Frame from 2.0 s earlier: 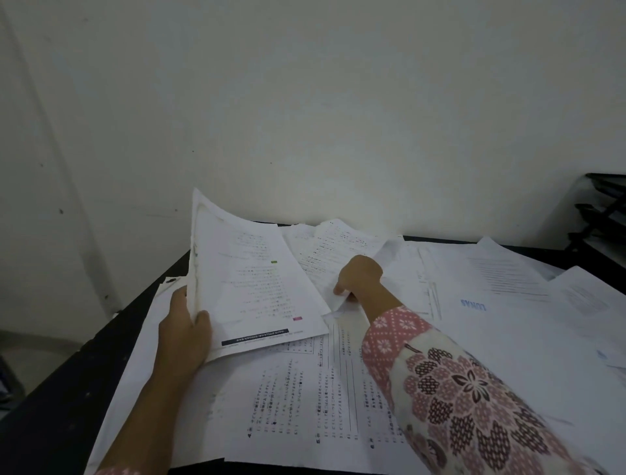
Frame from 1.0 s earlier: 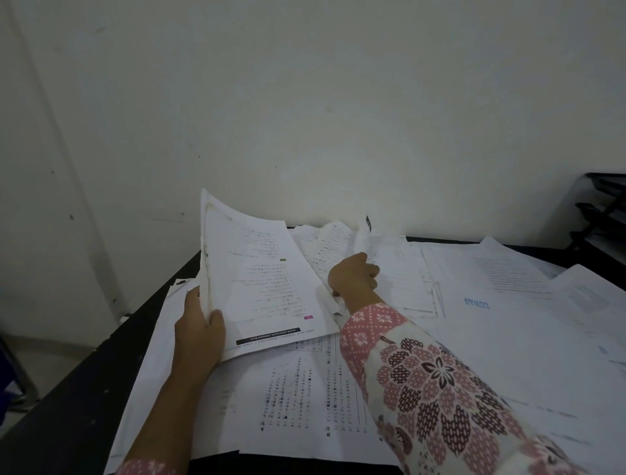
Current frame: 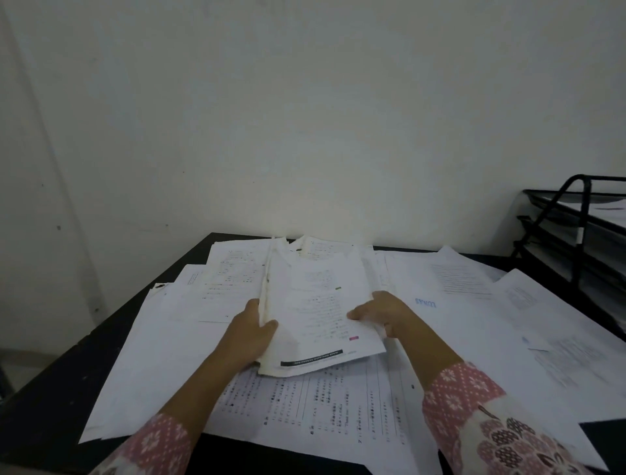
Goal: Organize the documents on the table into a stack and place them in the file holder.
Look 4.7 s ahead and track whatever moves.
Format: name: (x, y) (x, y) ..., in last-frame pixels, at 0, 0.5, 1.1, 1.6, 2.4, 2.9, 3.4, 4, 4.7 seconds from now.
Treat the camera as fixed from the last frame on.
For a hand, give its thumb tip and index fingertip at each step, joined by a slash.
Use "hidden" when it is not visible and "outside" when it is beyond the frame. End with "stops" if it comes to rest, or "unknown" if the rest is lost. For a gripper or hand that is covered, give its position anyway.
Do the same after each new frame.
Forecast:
paper stack with black header bar and stained edge: (315, 309) (350, 244) (398, 256) (399, 262) (421, 250) (438, 271) (517, 314) outside outside
left hand: (274, 316)/(267, 304) (316, 238)/(292, 229) (348, 207)/(344, 203) (353, 190)/(337, 178) (367, 189)/(368, 193) (384, 223)/(381, 228) (482, 270)/(472, 246) (573, 327)/(552, 310) outside
right hand: (346, 314)/(358, 309) (397, 262)/(403, 239) (466, 213)/(470, 200) (482, 198)/(505, 175) (514, 208)/(510, 204) (521, 239)/(524, 231) outside outside outside

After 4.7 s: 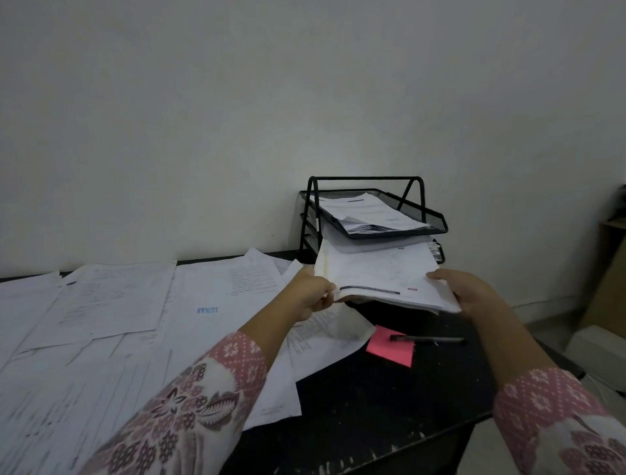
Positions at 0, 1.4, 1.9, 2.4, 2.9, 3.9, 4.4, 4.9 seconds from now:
paper stack with black header bar and stained edge: (379, 269) hidden (388, 250) stops
paper stack with brown corner spot: (68, 411) (68, 411) (68, 411) (68, 411) (85, 431) (222, 337) (187, 335) (161, 323)
left hand: (332, 292)/(333, 275) (350, 268)/(338, 255) (278, 300)/(278, 287) (152, 344)/(158, 331) (149, 359)/(140, 357) (151, 296)/(133, 297) (142, 317)/(137, 318) (104, 336)/(93, 314)

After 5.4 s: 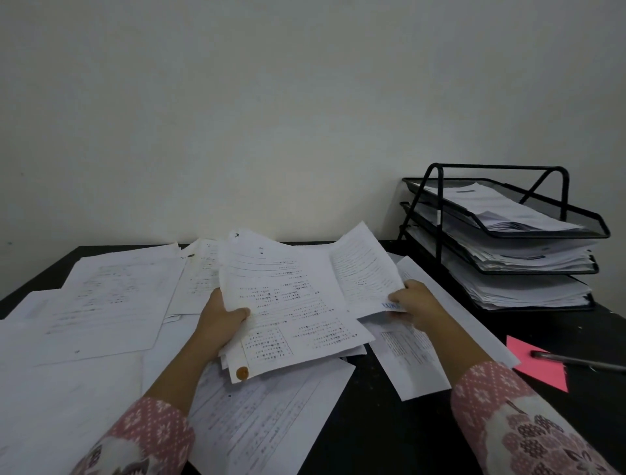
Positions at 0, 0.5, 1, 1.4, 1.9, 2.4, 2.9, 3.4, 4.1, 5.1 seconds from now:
paper stack with brown corner spot: (286, 306) (318, 316) (315, 260) (320, 251) (321, 256) (324, 251) (327, 253) (323, 254) (392, 338) (489, 325)
left hand: (248, 309)/(236, 290) (282, 305)/(267, 289) (281, 264)/(257, 235) (279, 222)/(270, 216) (284, 222)/(263, 207) (273, 218)/(269, 198) (276, 221)/(268, 219) (279, 246)/(271, 246) (368, 304)/(361, 287) (460, 332)/(465, 313)
right hand: (391, 299)/(390, 292) (375, 318)/(368, 307) (373, 287)/(375, 266) (379, 240)/(388, 224) (382, 233)/(386, 220) (391, 223)/(392, 204) (385, 220)/(400, 211) (383, 255)/(385, 244) (473, 303)/(468, 300) (582, 322)/(572, 324)

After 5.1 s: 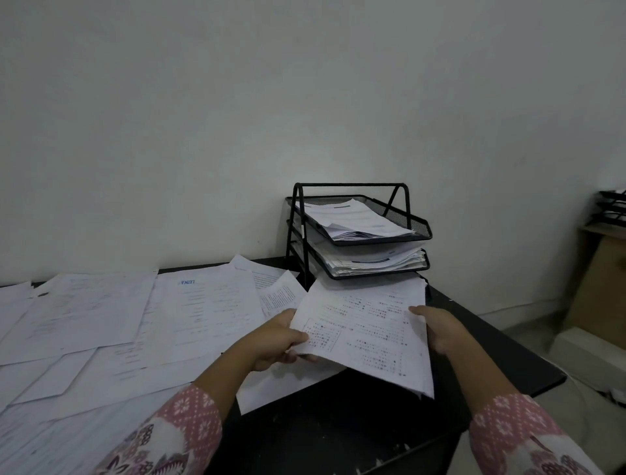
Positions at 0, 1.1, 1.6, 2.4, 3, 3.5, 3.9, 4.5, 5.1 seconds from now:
paper stack with brown corner spot: (367, 325) (374, 298) (383, 294) stops
paper stack with blue stamp: (201, 311) (201, 311) (201, 311) (201, 311) (201, 311) (197, 308) (186, 286) (111, 319) (109, 330)
left hand: (305, 336)/(314, 317) (333, 311)/(327, 298) (335, 307)/(323, 288) (278, 319)/(281, 302) (67, 347)/(66, 328) (82, 340)/(82, 329) (75, 340)/(80, 355) (41, 338)/(24, 332) (47, 349)/(36, 325)
right hand: (407, 311)/(407, 314) (411, 289)/(398, 295) (391, 286)/(395, 286) (331, 292)/(334, 285) (225, 330)/(264, 314) (253, 318)/(247, 321) (233, 307)/(234, 307) (142, 332)/(146, 326) (162, 331)/(173, 323)

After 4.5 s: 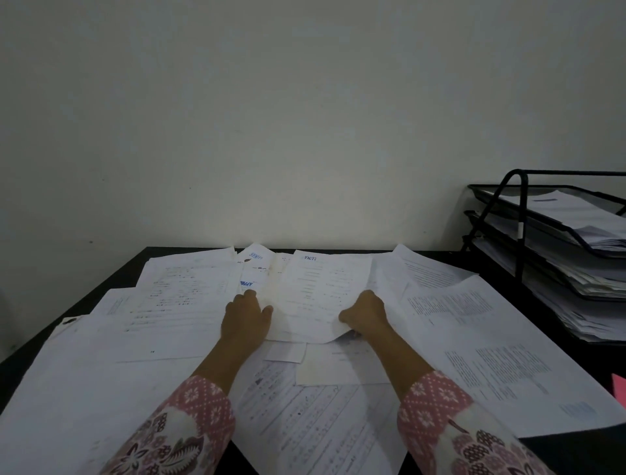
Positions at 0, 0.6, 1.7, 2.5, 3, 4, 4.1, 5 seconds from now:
paper stack with blue stamp: (318, 297) (321, 307) (272, 299) (246, 325) (244, 319) (273, 346) (274, 345) (290, 345)
left hand: (269, 304)/(252, 294) (280, 315)/(264, 291) (162, 322)/(120, 322) (146, 375)/(151, 372) (186, 347)/(177, 321) (137, 371)/(78, 370) (143, 377)/(92, 374) (176, 366)/(144, 366)
right hand: (344, 314)/(353, 311) (367, 318)/(370, 311) (316, 314)/(311, 305) (291, 331)/(294, 318) (286, 331)/(305, 322) (316, 343)/(321, 325) (317, 342)/(320, 325) (338, 348)/(338, 332)

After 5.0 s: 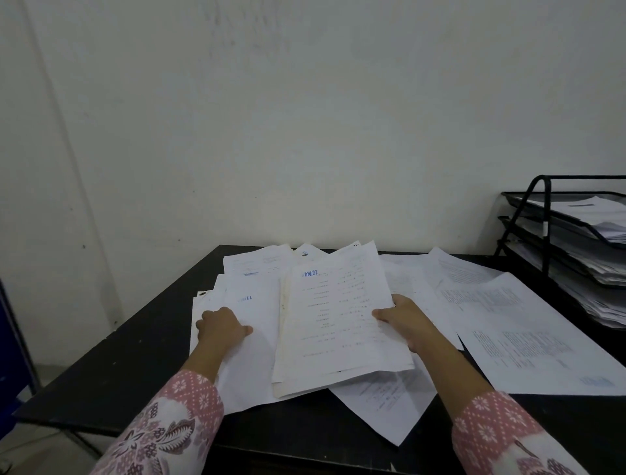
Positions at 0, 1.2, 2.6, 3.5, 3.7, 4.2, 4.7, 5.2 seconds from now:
paper stack with blue stamp: (335, 315) (348, 301) (391, 263) (581, 343) (618, 332) outside outside outside
left hand: (251, 324)/(227, 323) (317, 283)/(317, 282) (354, 247)/(344, 230) (527, 307)/(511, 285) (555, 319)/(535, 296) (578, 307)/(559, 287) (599, 281)/(590, 284) (539, 336)/(518, 324)
right hand: (375, 313)/(375, 304) (387, 296)/(386, 289) (440, 249)/(437, 244) outside outside outside outside outside

